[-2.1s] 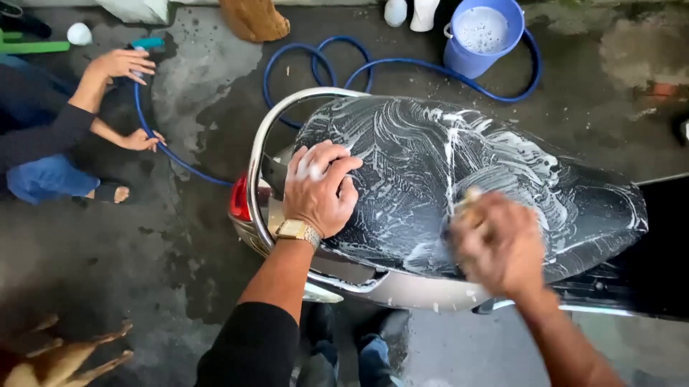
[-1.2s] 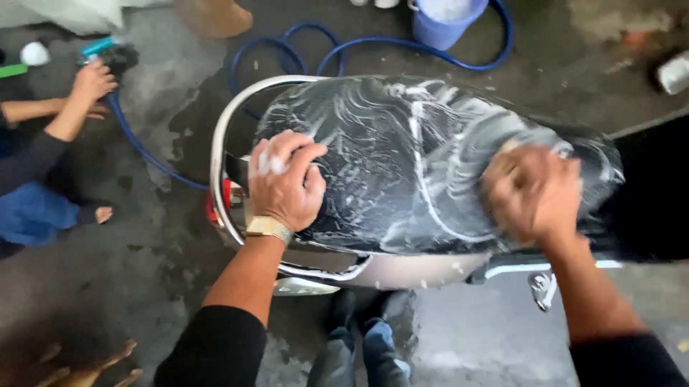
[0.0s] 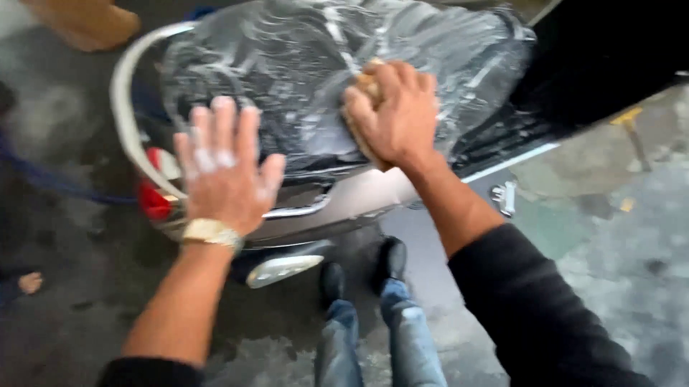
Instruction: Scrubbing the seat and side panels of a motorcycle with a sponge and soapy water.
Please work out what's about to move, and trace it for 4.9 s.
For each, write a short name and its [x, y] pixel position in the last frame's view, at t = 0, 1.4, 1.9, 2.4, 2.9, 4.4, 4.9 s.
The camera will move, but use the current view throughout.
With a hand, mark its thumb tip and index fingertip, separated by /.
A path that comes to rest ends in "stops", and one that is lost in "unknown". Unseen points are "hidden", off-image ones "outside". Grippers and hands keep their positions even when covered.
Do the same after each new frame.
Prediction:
yellow soapy sponge: [367, 111] outside [284, 8] [505, 27] [494, 63] [432, 64] [441, 91]
left hand: [277, 158]/[250, 111] [377, 121]/[377, 66] [365, 103]/[371, 58] [369, 107]/[378, 66] [373, 103]/[383, 68] [369, 102]/[375, 67] [358, 95]/[368, 63]
right hand: [352, 92]/[365, 75] outside outside [492, 8]/[495, 2] [517, 63]/[505, 70] [468, 52]/[462, 44] [435, 96]/[446, 100]

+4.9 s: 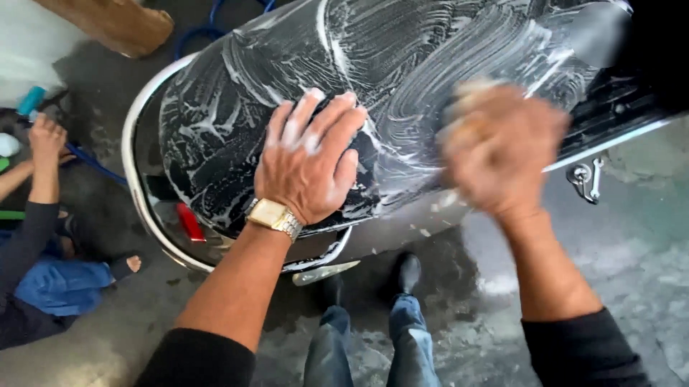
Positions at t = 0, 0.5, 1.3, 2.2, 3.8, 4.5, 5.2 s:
yellow soapy sponge: [470, 120] [462, 167] [197, 194] [366, 127] [500, 158] [456, 201] [494, 177]
left hand: [354, 149]/[362, 110] [323, 137]/[341, 113] [146, 189]/[150, 155] [186, 153]/[184, 132] [199, 152]/[186, 133] [204, 156]/[192, 135] [218, 161]/[202, 140]
right hand: [461, 130]/[480, 129] [456, 153]/[475, 152] [186, 205]/[186, 179] [356, 123]/[356, 110] [529, 152]/[546, 136] [487, 195]/[484, 193] [528, 168]/[505, 170]

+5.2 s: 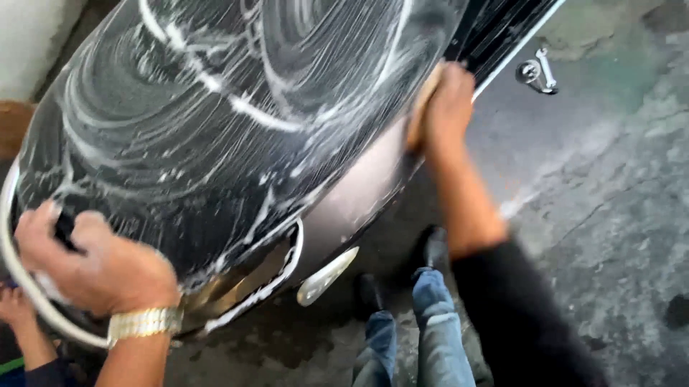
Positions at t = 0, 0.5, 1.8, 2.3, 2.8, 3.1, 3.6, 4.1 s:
yellow soapy sponge: [424, 105] [402, 138] [418, 51] [410, 26] [440, 106] [436, 100] [436, 109] [418, 173]
right hand: [451, 78]/[433, 93] [415, 113]/[415, 112] outside/[429, 4] [401, 3]/[390, 10] [444, 101]/[441, 79] [442, 93]/[445, 82] [432, 103]/[445, 97] [419, 179]/[415, 153]

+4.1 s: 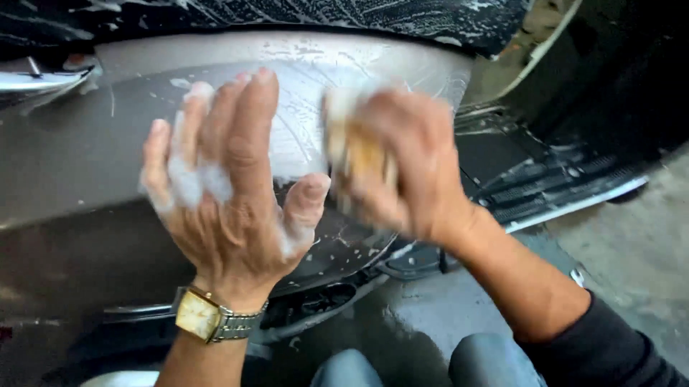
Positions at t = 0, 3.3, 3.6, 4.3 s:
yellow soapy sponge: [361, 151] outside outside outside
left hand: [318, 184]/[256, 83] [34, 200]/outside outside outside

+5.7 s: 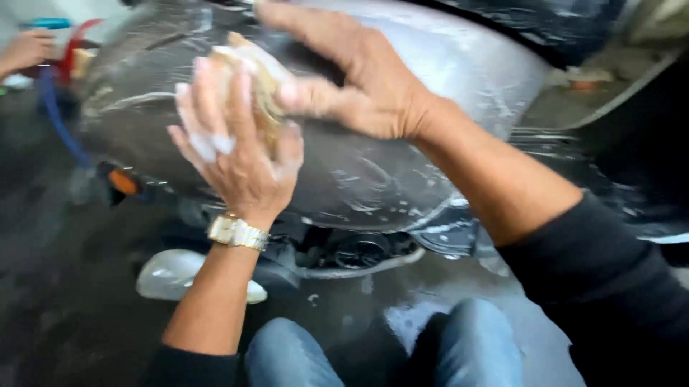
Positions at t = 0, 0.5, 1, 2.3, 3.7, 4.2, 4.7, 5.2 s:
yellow soapy sponge: [256, 88] [362, 115] [449, 182] [443, 107] outside outside outside outside
left hand: [296, 123]/[247, 69] [342, 99]/[340, 26] [388, 86]/[375, 41] [385, 87]/[366, 30] [382, 79]/[354, 33] [385, 79]/[349, 31] [370, 77]/[325, 53] [368, 76]/[323, 52]
right hand: [279, 86]/[262, 11] [313, 201]/[345, 59] [449, 183]/[470, 167] [429, 127]/[456, 75] outside outside [472, 16]/outside outside

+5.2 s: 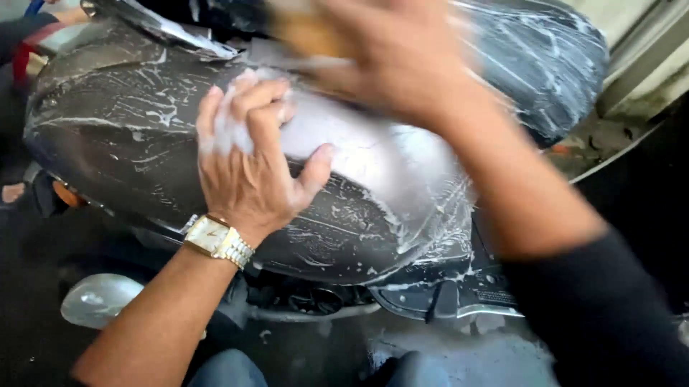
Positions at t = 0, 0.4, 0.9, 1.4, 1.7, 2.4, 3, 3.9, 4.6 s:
yellow soapy sponge: [312, 30] [444, 91] [409, 211] [412, 190] [355, 185] [254, 144] [164, 108] [89, 29] [54, 141]
left hand: [326, 143]/[283, 112] [324, 139]/[292, 111] [319, 132]/[296, 108] [317, 132]/[296, 103] [310, 126]/[298, 96] [344, 181]/[312, 88] [172, 148]/[146, 106] outside/[71, 11] [49, 139]/[23, 115]
right hand: [303, 54]/[319, 7] [453, 53]/[476, 78] [408, 219]/[446, 196] [390, 213]/[428, 181] [334, 232]/[347, 162] [242, 128]/[247, 86] [309, 69]/[293, 20] [194, 102]/[162, 1] [202, 94]/outside

